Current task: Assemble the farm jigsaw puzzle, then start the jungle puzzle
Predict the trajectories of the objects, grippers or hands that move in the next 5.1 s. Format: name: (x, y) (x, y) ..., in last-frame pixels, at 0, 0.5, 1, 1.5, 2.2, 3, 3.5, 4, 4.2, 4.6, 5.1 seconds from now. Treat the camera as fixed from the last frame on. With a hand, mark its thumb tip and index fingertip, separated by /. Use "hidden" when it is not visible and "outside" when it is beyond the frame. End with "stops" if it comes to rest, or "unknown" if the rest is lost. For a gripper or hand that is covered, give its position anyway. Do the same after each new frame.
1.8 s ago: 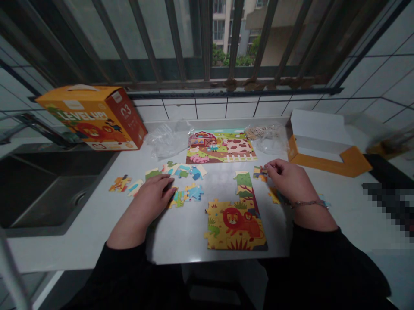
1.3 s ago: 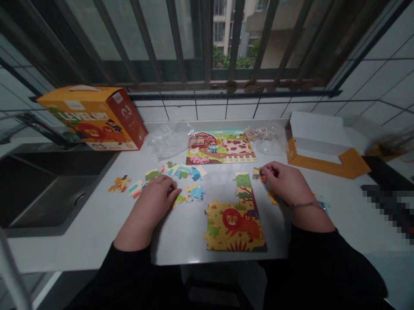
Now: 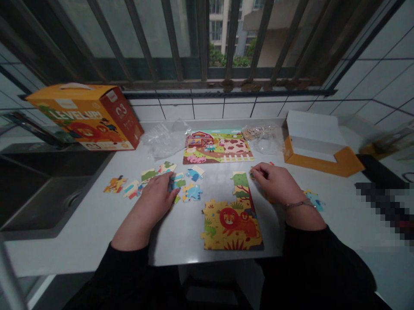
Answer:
green treetop and sky puzzle piece: (179, 181) (182, 183) (184, 181) (228, 179) stops
left hand: (176, 190)/(175, 176) (177, 189)/(180, 177) (180, 189)/(180, 177) (223, 185)/(230, 181) (225, 182)/(233, 182) (223, 185)/(233, 183) (169, 189)/(173, 183) (190, 203)/(194, 189) (191, 202)/(193, 191) (198, 186)/(192, 189) (198, 192)/(194, 189)
right hand: (254, 172)/(253, 176) (252, 174)/(251, 178) (252, 174)/(250, 178) (251, 174)/(250, 179) (248, 176)/(248, 181) (247, 177)/(246, 180) (241, 177)/(241, 181) stops

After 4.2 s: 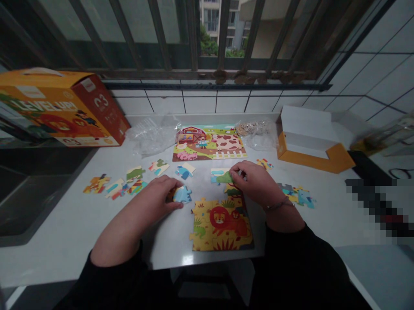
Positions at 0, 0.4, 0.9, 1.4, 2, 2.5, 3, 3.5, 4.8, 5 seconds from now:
blue elephant head puzzle piece: (182, 195) (185, 191) (182, 199) (178, 202) hidden hidden hidden hidden (188, 190) (194, 188)
blue and cream edge puzzle piece: (185, 171) (185, 171) (185, 171) (185, 172) (195, 179) (203, 178) (207, 177) stops
left hand: (179, 202)/(182, 191) (186, 186)/(180, 188) (186, 192)/(183, 189) (177, 185)/(177, 181) (194, 186)/(195, 178) (200, 183)/(205, 176) (202, 183)/(211, 179) (201, 187)/(213, 178) (184, 199)/(184, 187) (188, 197)/(189, 184)

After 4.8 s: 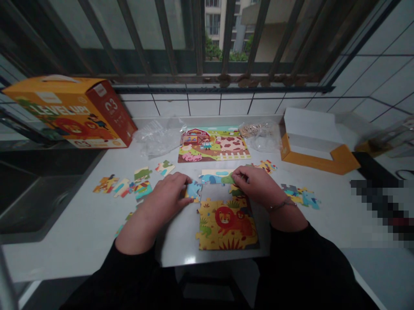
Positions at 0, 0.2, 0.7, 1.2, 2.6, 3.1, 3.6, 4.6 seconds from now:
blue elephant head puzzle piece: (193, 190) (199, 188) (204, 186) (208, 186) (219, 186) (213, 186) stops
elephant body puzzle piece: (311, 201) (311, 201) (311, 201) (311, 201) (311, 201) (311, 201) (308, 188) (304, 176)
left hand: (189, 199)/(190, 187) (194, 196)/(195, 185) (198, 187)/(198, 181) (201, 186)/(204, 183) (214, 196)/(220, 192) (211, 192)/(209, 190) stops
right hand: (236, 177)/(237, 183) (236, 178)/(237, 183) (235, 178)/(234, 183) (234, 179)/(233, 183) (275, 161)/(273, 164) (316, 172)/(316, 173) (301, 199)/(303, 186) (305, 183)/(303, 172)

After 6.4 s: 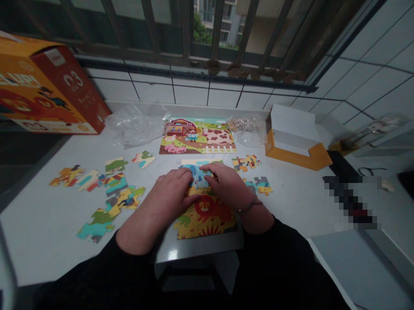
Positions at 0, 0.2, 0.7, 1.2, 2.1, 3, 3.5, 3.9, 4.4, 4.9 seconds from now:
cream puzzle piece with green foliage: (144, 159) (144, 159) (144, 159) (144, 159) (143, 159) (154, 165) (146, 167) stops
cream and red cloud puzzle piece: (90, 180) (90, 180) (90, 180) (90, 180) (90, 180) (90, 180) (112, 176) (129, 173) (149, 169) (172, 169)
left hand: (197, 195)/(192, 186) (197, 196)/(192, 185) (197, 196)/(194, 184) (197, 196)/(194, 187) (149, 174)/(151, 168) (150, 175)/(159, 167) (120, 175)/(124, 163) unknown
right hand: (208, 177)/(200, 170) (207, 178)/(200, 171) (204, 184)/(200, 174) (204, 186)/(203, 181) (214, 185)/(203, 181) (207, 187)/(205, 186) stops

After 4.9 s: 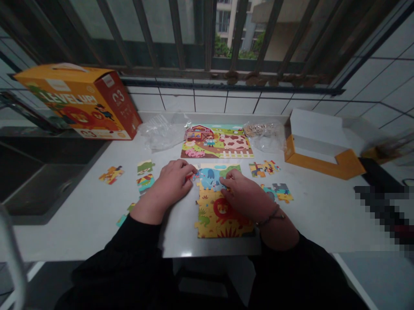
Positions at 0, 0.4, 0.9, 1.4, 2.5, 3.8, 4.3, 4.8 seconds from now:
partly assembled lion jungle puzzle: (226, 213) (226, 213) (226, 213) (226, 213) (239, 215) stops
green treetop and sky puzzle piece: (222, 170) (222, 170) (222, 170) (222, 170) (233, 172) stops
blue elephant head puzzle piece: (208, 183) (208, 183) (208, 183) (208, 183) (219, 186) stops
blue and cream edge puzzle piece: (208, 171) (208, 171) (208, 171) (208, 171) (219, 173) stops
elephant body puzzle piece: (218, 185) (218, 185) (218, 185) (218, 185) (230, 187) (233, 185) stops
cream and red cloud puzzle piece: (193, 171) (195, 170) (196, 169) (196, 168) (203, 169) stops
yellow puzzle piece with dark figure: (152, 198) (152, 198) (152, 198) (152, 198) (152, 198) (140, 191) (129, 196) (116, 200)
left hand: (187, 180)/(195, 174) (189, 176)/(198, 174) (191, 177)/(199, 173) (195, 179)/(199, 172) (207, 186)/(211, 173) (139, 196)/(129, 193) unknown
right hand: (225, 190)/(221, 188) (225, 190)/(221, 188) (224, 190)/(222, 188) (224, 189)/(222, 189) (238, 187)/(233, 188) (295, 177)/(296, 178) (287, 181)/(292, 180) (279, 172)/(282, 161)

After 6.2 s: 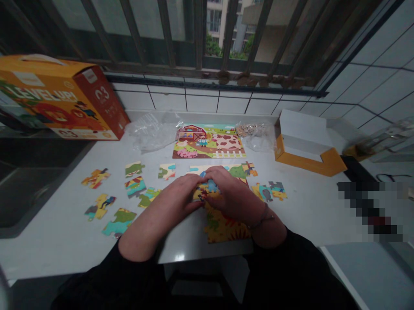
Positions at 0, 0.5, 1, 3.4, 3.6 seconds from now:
yellow puzzle piece with dark figure: (100, 207) (100, 207) (100, 207) hidden (142, 186)
left hand: (201, 199)/(207, 182) (198, 197)/(201, 189) (196, 198)/(204, 192) unknown
right hand: (209, 194)/(203, 184) (215, 188)/(214, 188) (216, 188)/(213, 189) (265, 178)/(274, 177) (265, 178)/(274, 176)

